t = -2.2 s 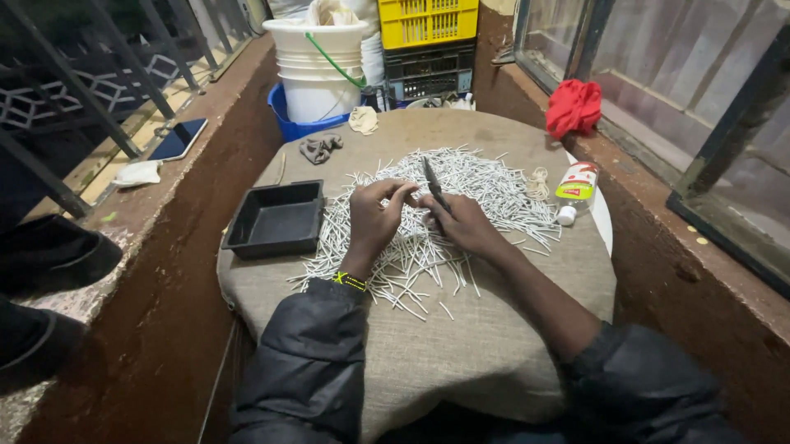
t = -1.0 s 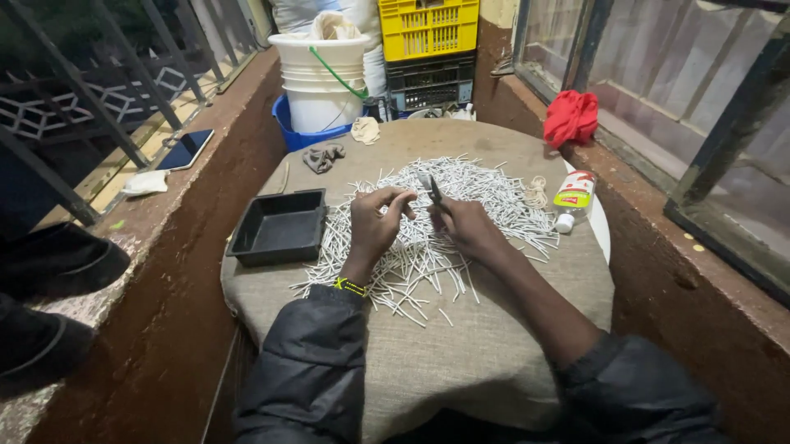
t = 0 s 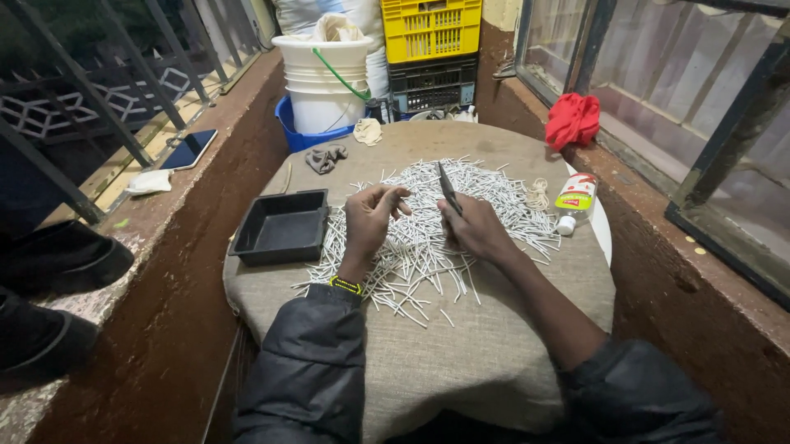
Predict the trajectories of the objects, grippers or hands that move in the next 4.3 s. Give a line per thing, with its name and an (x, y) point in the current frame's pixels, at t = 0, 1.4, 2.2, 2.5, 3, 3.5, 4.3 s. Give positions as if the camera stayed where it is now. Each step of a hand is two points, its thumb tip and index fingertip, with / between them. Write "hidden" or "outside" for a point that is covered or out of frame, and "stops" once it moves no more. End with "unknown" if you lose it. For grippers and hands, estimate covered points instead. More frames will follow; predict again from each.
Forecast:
dark needle-nose pliers: (449, 194) (473, 177) (452, 207) (457, 206) (449, 187) (470, 186) (431, 207)
left hand: (402, 187)/(409, 192) (396, 192)/(395, 196) (356, 188)/(368, 186) (342, 188)/(357, 183) (344, 197)/(355, 191) (372, 230)/(375, 224) (407, 191)/(410, 186)
right hand: (437, 208)/(444, 224) (458, 184)/(449, 193) (450, 204)/(457, 218) (446, 186)/(449, 219) (444, 198)/(440, 195) (457, 183)/(454, 200) (433, 212)/(421, 224)

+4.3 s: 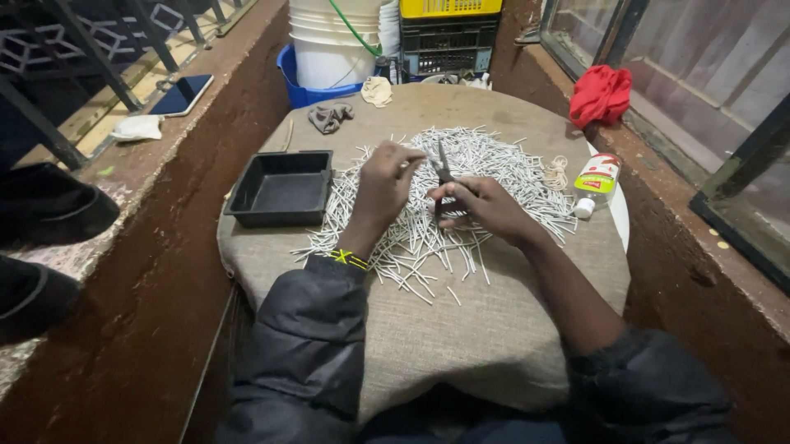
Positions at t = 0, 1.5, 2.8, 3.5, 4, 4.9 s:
dark needle-nose pliers: (446, 180) (455, 174) (453, 168) (467, 171) (461, 174) (473, 166)
left hand: (421, 160)/(425, 155) (423, 162)/(422, 159) (422, 161)/(417, 155) (409, 154)/(406, 148) (422, 158)/(431, 161) (413, 158)/(428, 167)
right hand: (447, 186)/(433, 197) (434, 192)/(441, 207) (443, 183)/(456, 200) (449, 175)/(440, 188) (456, 184)/(451, 189) (458, 167)/(465, 205)

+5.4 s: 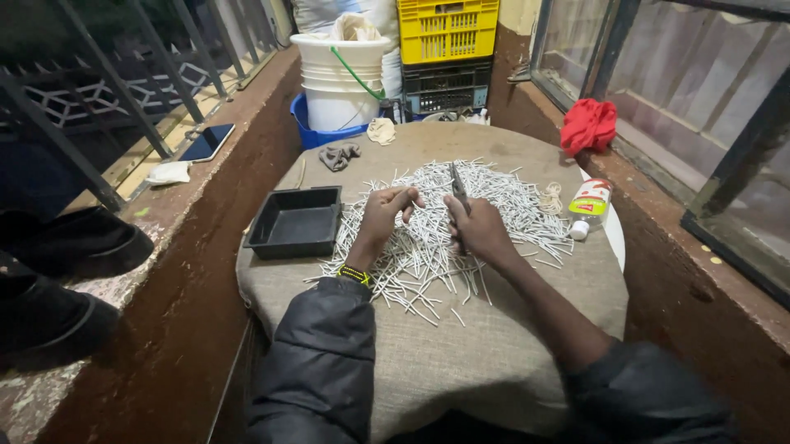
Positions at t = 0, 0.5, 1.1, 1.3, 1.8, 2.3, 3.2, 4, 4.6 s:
dark needle-nose pliers: (459, 192) (463, 194) (462, 204) (465, 204) (468, 201) (471, 200) (478, 199) (474, 204) (457, 201)
left hand: (417, 188)/(424, 201) (419, 189)/(428, 202) (405, 196)/(406, 199) (378, 189)/(374, 186) (409, 267)/(381, 238) (400, 221)/(396, 225) (381, 162)/(386, 155) (377, 197)/(387, 191) (405, 180)/(409, 178)
right hand: (444, 196)/(452, 226) (448, 200)/(456, 222) (446, 203)/(452, 224) (464, 194)/(434, 210) (463, 190)/(454, 213) (460, 195)/(448, 211) (466, 193)/(454, 206) (461, 207)/(451, 210) (447, 208)/(448, 222)

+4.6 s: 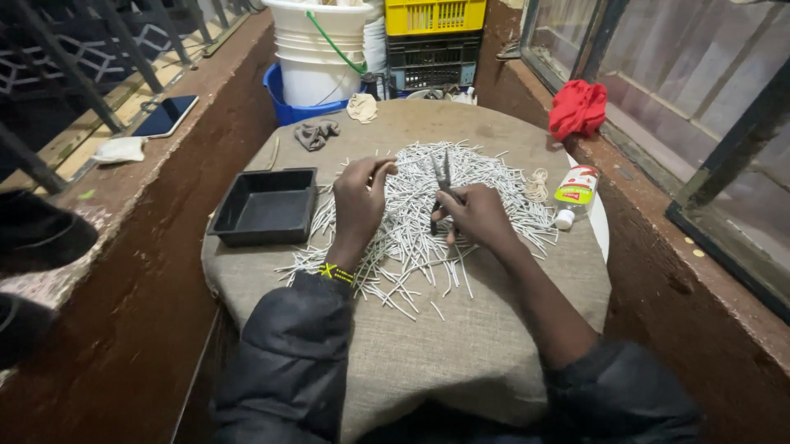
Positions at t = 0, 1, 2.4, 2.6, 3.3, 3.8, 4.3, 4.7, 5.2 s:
dark needle-nose pliers: (444, 187) (433, 200) (432, 189) (434, 188) (449, 190) (449, 184) (438, 194) (446, 187) (446, 191)
left hand: (389, 164)/(394, 162) (387, 177)/(403, 179) (403, 184)/(415, 190) (406, 184)/(418, 194) (393, 178)/(408, 187) (397, 183)/(411, 193) (390, 180)/(404, 191) (393, 181)/(399, 197) (372, 171)/(373, 178)
right hand: (434, 195)/(434, 210) (408, 218)/(424, 218) (424, 206)/(436, 212) (430, 203)/(437, 193) (439, 201)/(434, 199) (446, 198)/(444, 198) (421, 197)/(428, 228) (447, 198)/(453, 200) (430, 190)/(422, 202)

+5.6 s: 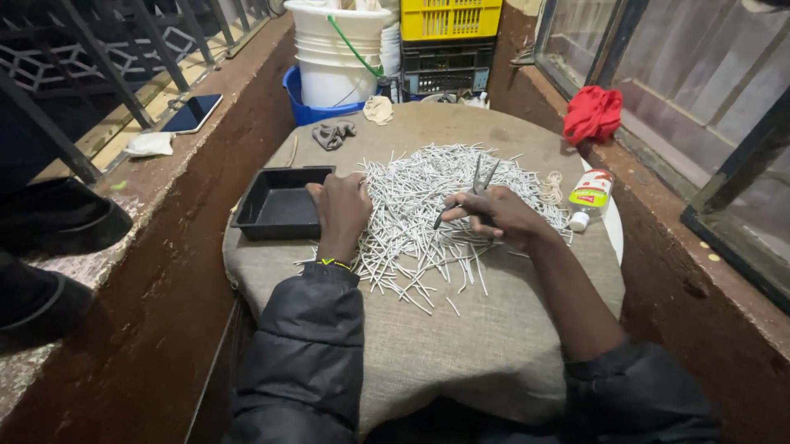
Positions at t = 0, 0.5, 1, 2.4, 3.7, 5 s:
dark needle-nose pliers: (475, 194) (477, 193) (479, 192) (464, 205) (453, 196) (447, 193)
left hand: (365, 186)/(366, 182) (394, 196)/(397, 193) (389, 171)/(389, 183) (403, 187)/(396, 187) (437, 187)/(440, 185) (429, 177)/(434, 180)
right hand: (456, 194)/(447, 206) (460, 183)/(447, 201) (464, 183)/(445, 199) (446, 214)/(439, 214) (437, 206)/(446, 210) (429, 222)/(448, 225)

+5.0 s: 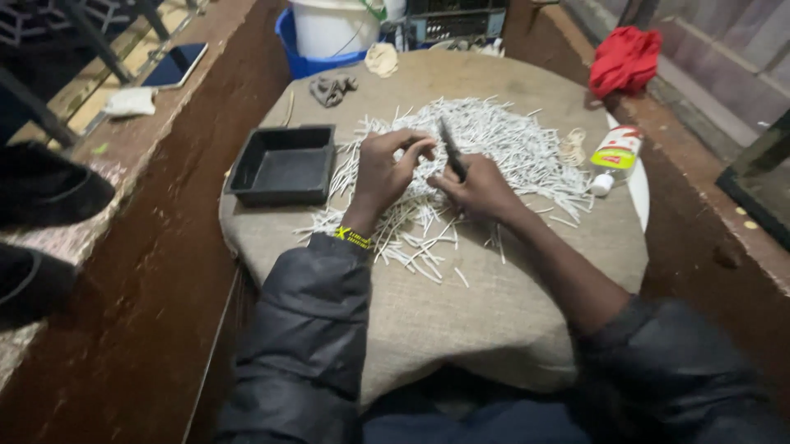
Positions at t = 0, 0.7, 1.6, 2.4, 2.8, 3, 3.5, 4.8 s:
dark needle-nose pliers: (453, 155) (453, 157) (462, 152) (467, 146) (461, 145) (464, 141) (463, 149) (464, 151)
thin white wire piece: (436, 142) (439, 140) (438, 129) (434, 126) (431, 125) (432, 124) (441, 132) (433, 136)
left hand: (433, 138)/(438, 142) (429, 136)/(437, 139) (420, 128)/(427, 129) (412, 125)/(419, 125) (411, 122)/(417, 124) (416, 125)/(419, 128) (431, 134)/(432, 133) (426, 133)/(427, 138)
right hand: (432, 187)/(453, 191) (430, 168)/(449, 191) (449, 157)/(454, 171) (451, 152)/(458, 183) (450, 144)/(453, 174) (444, 146)/(444, 174) (451, 167)/(459, 180) (453, 155)/(456, 171)

